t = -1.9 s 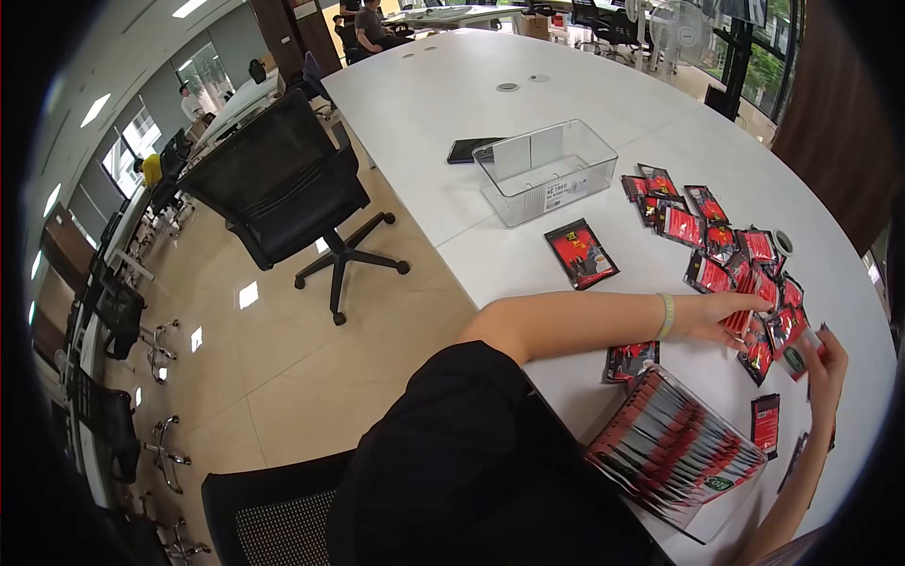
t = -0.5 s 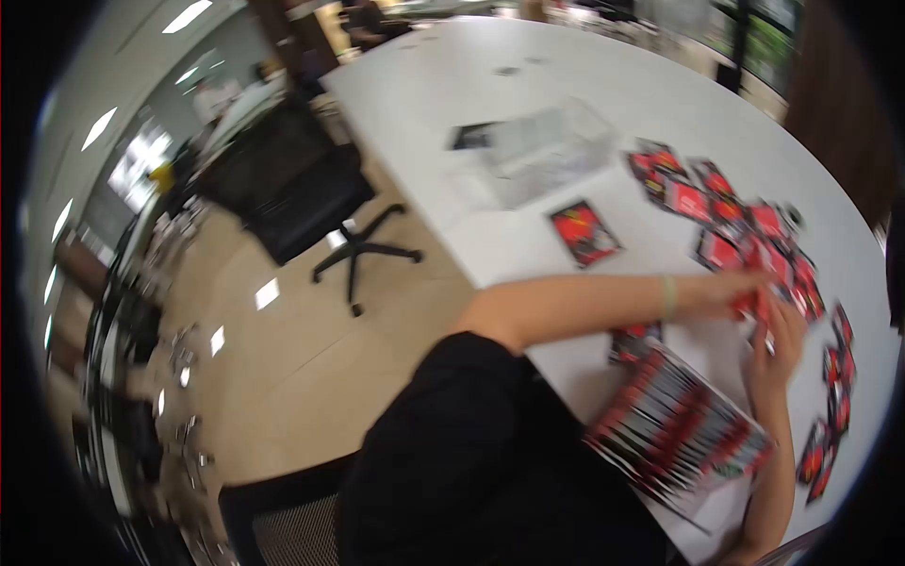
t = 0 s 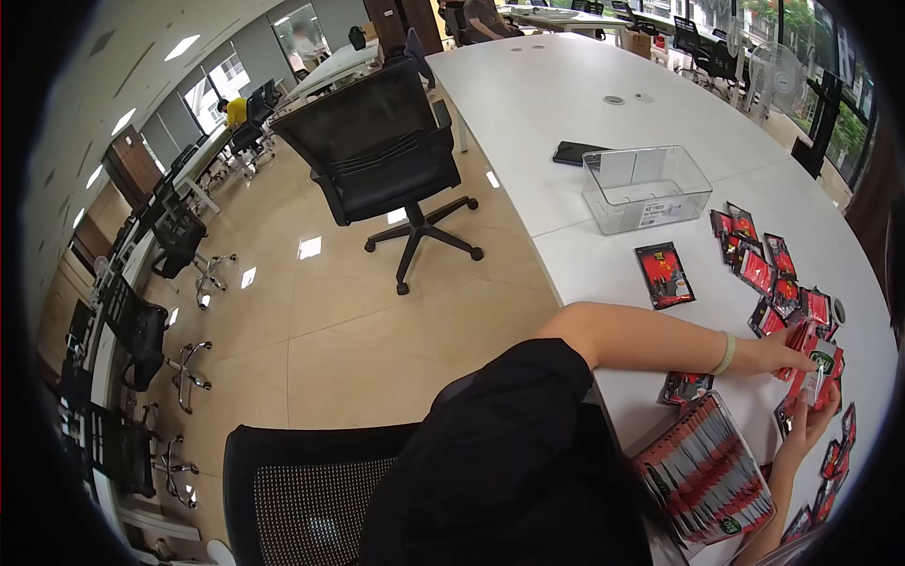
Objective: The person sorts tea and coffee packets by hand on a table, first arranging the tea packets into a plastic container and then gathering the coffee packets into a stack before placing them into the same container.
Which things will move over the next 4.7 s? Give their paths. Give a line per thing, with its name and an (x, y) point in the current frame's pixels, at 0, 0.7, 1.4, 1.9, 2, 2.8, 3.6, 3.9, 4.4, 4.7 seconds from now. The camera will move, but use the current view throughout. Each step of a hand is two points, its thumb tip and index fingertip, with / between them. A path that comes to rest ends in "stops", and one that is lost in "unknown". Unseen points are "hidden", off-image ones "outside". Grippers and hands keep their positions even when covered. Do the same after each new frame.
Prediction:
stack of red tea packets: (807, 354) (800, 369) (795, 383) (795, 397) (792, 399) (792, 397) (795, 395) (784, 403) (858, 407) (745, 544)
left hand: (811, 365)/(810, 346) (793, 382)/(795, 373) (798, 399)/(800, 393) (795, 418)/(798, 412) (790, 429)/(793, 420) (782, 427)/(797, 408) (815, 330)/(806, 394) (813, 341)/(808, 398) (807, 323)/(803, 377) (808, 335)/(803, 378)
right hand: (808, 394)/(829, 377) (795, 391)/(828, 370) (772, 397)/(830, 361) (772, 404)/(836, 372) (768, 404)/(836, 370) (766, 432)/(830, 360) (783, 415)/(800, 390) (774, 415)/(798, 383) (835, 418)/(861, 393) (728, 557)/(760, 530)

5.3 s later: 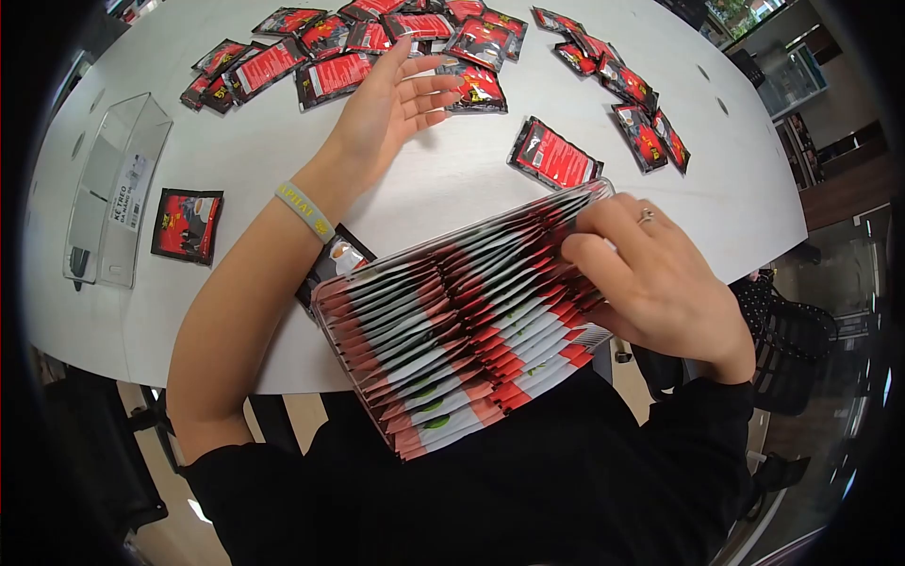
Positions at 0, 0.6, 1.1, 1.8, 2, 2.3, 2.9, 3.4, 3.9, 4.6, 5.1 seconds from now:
clear plastic container of red tea packets: (464, 320) (464, 320) (464, 320) (464, 320) (464, 320) (464, 320) (464, 320) (497, 306) (672, 255) (728, 236) (731, 238)
red and black coffee packet: (187, 225) (187, 225) (187, 225) (187, 225) (187, 225) (187, 225) (187, 225) (187, 225) (187, 225) (187, 225) (309, 205)
red and black coffee packet: (337, 266) (337, 266) (337, 266) (337, 266) (337, 266) (337, 266) (337, 266) (337, 266) (337, 266) (337, 266) (357, 267)
left hand: (405, 36)/(440, 63) (411, 43)/(444, 65) (410, 45)/(442, 66) (413, 47)/(440, 65) (413, 46)/(444, 65) (415, 46)/(443, 66) (414, 44)/(444, 67) (419, 46)/(444, 68) (420, 51)/(441, 72) (163, 152)/(166, 136) (318, 213)/(281, 150)
right hand: (604, 293)/(587, 259) (590, 300)/(538, 189) (612, 354)/(585, 178) (609, 345)/(593, 175) (607, 315)/(564, 175) (613, 273)/(529, 191) (632, 262)/(634, 151) (618, 384)/(619, 187) (700, 330)/(751, 250) (730, 267)/(767, 280) (545, 256)/(592, 192)

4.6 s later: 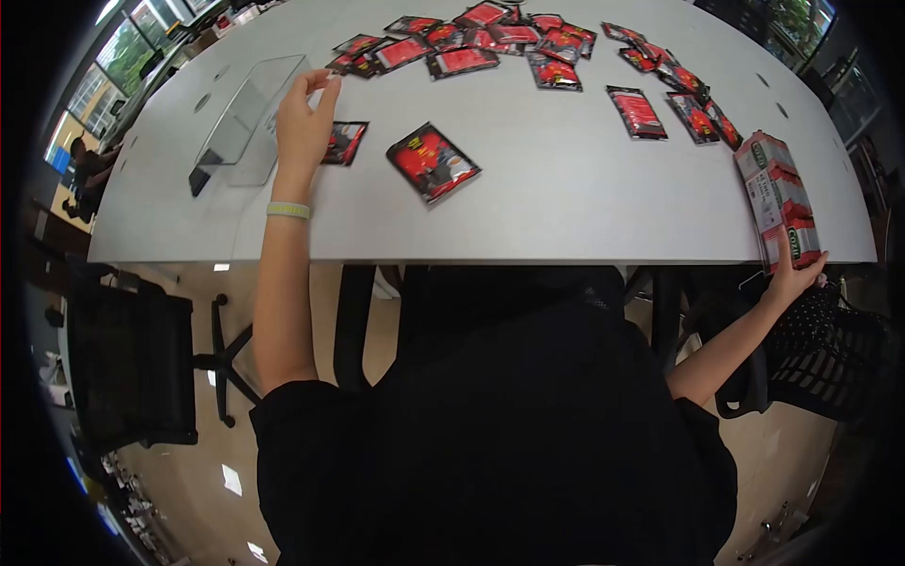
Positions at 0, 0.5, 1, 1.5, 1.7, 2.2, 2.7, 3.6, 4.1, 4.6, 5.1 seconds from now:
clear plastic bin with white label: (252, 122) (252, 122) (261, 124) (459, 115) (485, 106) stops
red and black coffee packet: (339, 143) (437, 131) (529, 99) (594, 102) (600, 104) (643, 41) (559, 95) hidden hidden hidden hidden
red and black coffee packet: (433, 163) (468, 176) (539, 169) (620, 178) (620, 178) (620, 178) (620, 178) (552, 95) (484, 55) hidden hidden
red and black coffee packet: (636, 112) (636, 112) (636, 112) (636, 112) (636, 112) (636, 112) (636, 112) (636, 112) (640, 104) (589, 73) (551, 80)
stack of red and black coffee packets: hidden hidden hidden hidden hidden hidden hidden (551, 94) (483, 58) (524, 77) (538, 89)
left hand: (334, 77)/(331, 74) (445, 133)/(418, 99) (333, 115)/(299, 100) (503, 174)/(502, 137) (524, 143)/(526, 116) (532, 32)/(538, 27) (545, 53)/(561, 59) (564, 67)/(568, 68) (453, 20)/(488, 11) (514, 29)/(539, 33) (535, 62)/(557, 60)
right hand: (783, 230)/(821, 249) (602, 153)/(618, 94) (524, 170)/(509, 128) (591, 118)/(590, 75) (590, 119)/(591, 69) (635, 30)/(640, 7) (617, 135)/(611, 85) (575, 84)/(592, 50) (643, 116)/(637, 98) (584, 74)/(575, 39) (546, 95)/(584, 50)

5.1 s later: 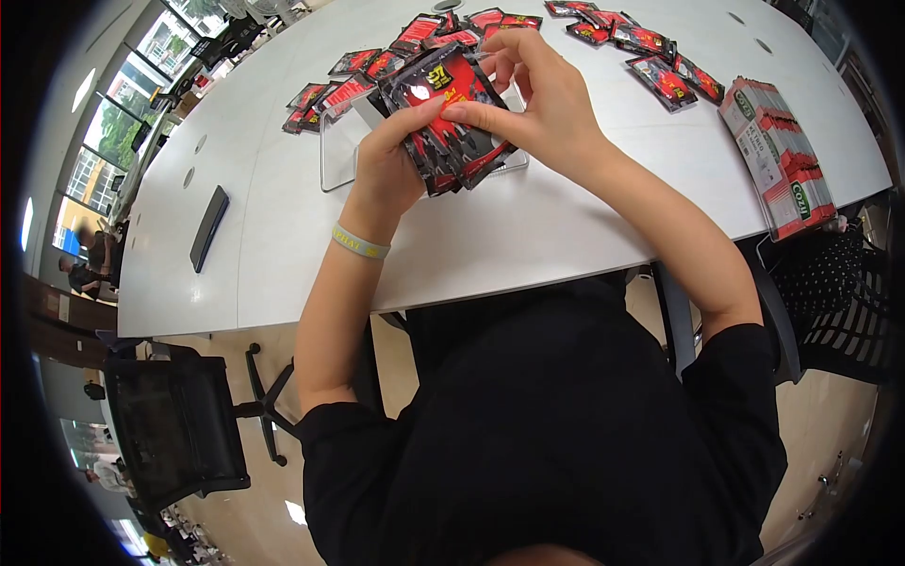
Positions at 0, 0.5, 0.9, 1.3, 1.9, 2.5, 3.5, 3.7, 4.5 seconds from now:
red and black coffee packet: (519, 24) (533, 58) (547, 33) (563, 5) (450, 140) hidden hidden hidden hidden
stack of red and black coffee packets: (444, 120) (372, 110) (380, 113) (391, 98) (447, 149) (456, 129) (453, 131) (453, 140) (415, 97)
left hand: (427, 96)/(461, 78) (325, 77)/(346, 39) (385, 62)/(359, 62) (344, 53)/(378, 57) (416, 69)/(448, 53) (404, 62)/(423, 53) (372, 82)/(492, 82) (380, 87)/(496, 86) (335, 76)/(436, 62)
right hand: (452, 125)/(488, 56) (540, 70)/(539, 42) (556, 79)/(540, 67) (581, 24)/(575, 7) (476, 209)/(443, 129) (472, 164)/(438, 77) (481, 122)/(436, 83) (480, 124)/(437, 87) (571, 38)/(574, 13)

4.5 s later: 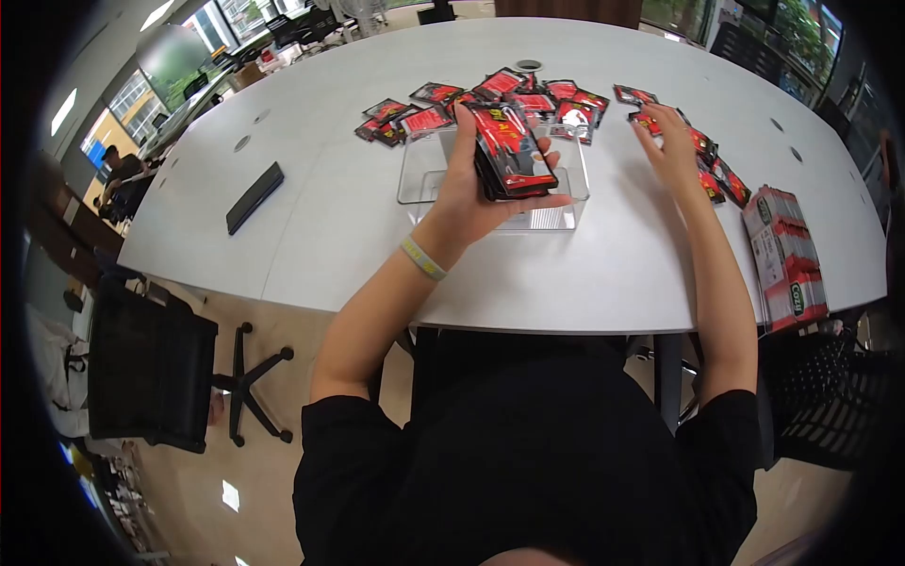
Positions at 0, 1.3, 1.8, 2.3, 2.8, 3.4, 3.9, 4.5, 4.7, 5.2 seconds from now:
stack of red and black coffee packets: (509, 149) (488, 143) (507, 161) (503, 165) (502, 170) (521, 199) (507, 190) (398, 124) (440, 134) (405, 129)
left hand: (451, 108)/(531, 124) (494, 136)/(521, 128) (474, 139)/(531, 124) (436, 107)/(489, 86) (492, 134)/(489, 91) (541, 195)/(516, 103) (526, 169)/(512, 99) (372, 85)/(380, 65) (445, 106)/(421, 68) (377, 92)/(391, 74)
right hand: (633, 128)/(641, 106) (525, 200)/(533, 167) (516, 200)/(523, 143) (521, 210)/(517, 147) (523, 215)/(519, 149) (523, 241)/(510, 153) (511, 246)/(536, 129) (578, 139)/(595, 89) (587, 135)/(594, 114) (577, 125)/(586, 95)

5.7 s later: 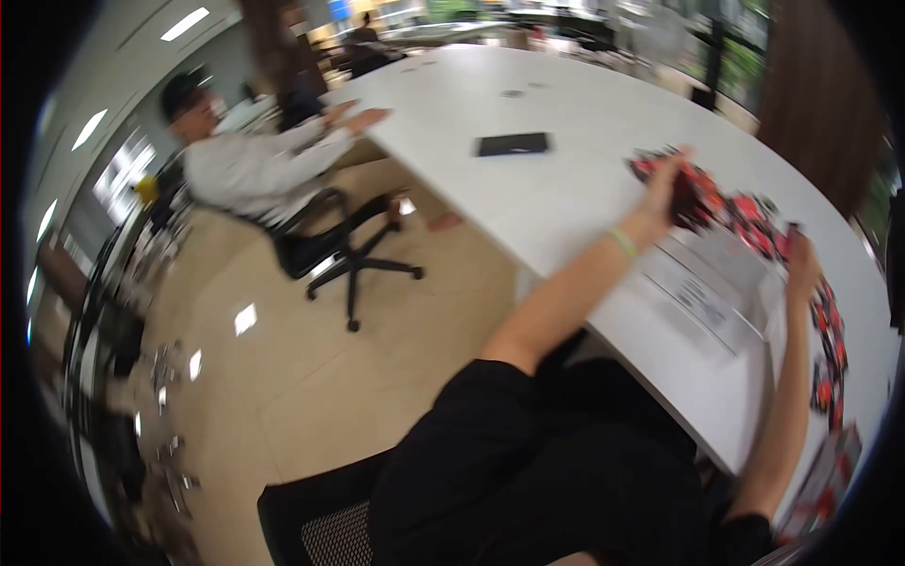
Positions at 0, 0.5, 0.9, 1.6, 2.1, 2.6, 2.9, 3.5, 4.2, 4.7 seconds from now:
stack of red and black coffee packets: (686, 195) (699, 204) (680, 181) (689, 188) (703, 216) (709, 209) (704, 213) (707, 234) (713, 202) (713, 201)
left hand: (684, 150)/(694, 163) (691, 150)/(717, 162) (654, 138)/(668, 154) (670, 139)/(686, 156) (709, 168)/(735, 191) (723, 194)/(736, 203) (719, 206)/(733, 211) (715, 219)/(715, 175) (679, 140)/(726, 178) (692, 150)/(722, 181)
right hand: (794, 243)/(794, 243) (713, 233)/(717, 204) (785, 181)/(791, 177) (696, 259)/(705, 169) (706, 247)/(721, 162) (715, 251)/(720, 161) (700, 293)/(727, 159) (715, 256)/(728, 205) (725, 223)/(730, 184) (720, 224)/(727, 182)

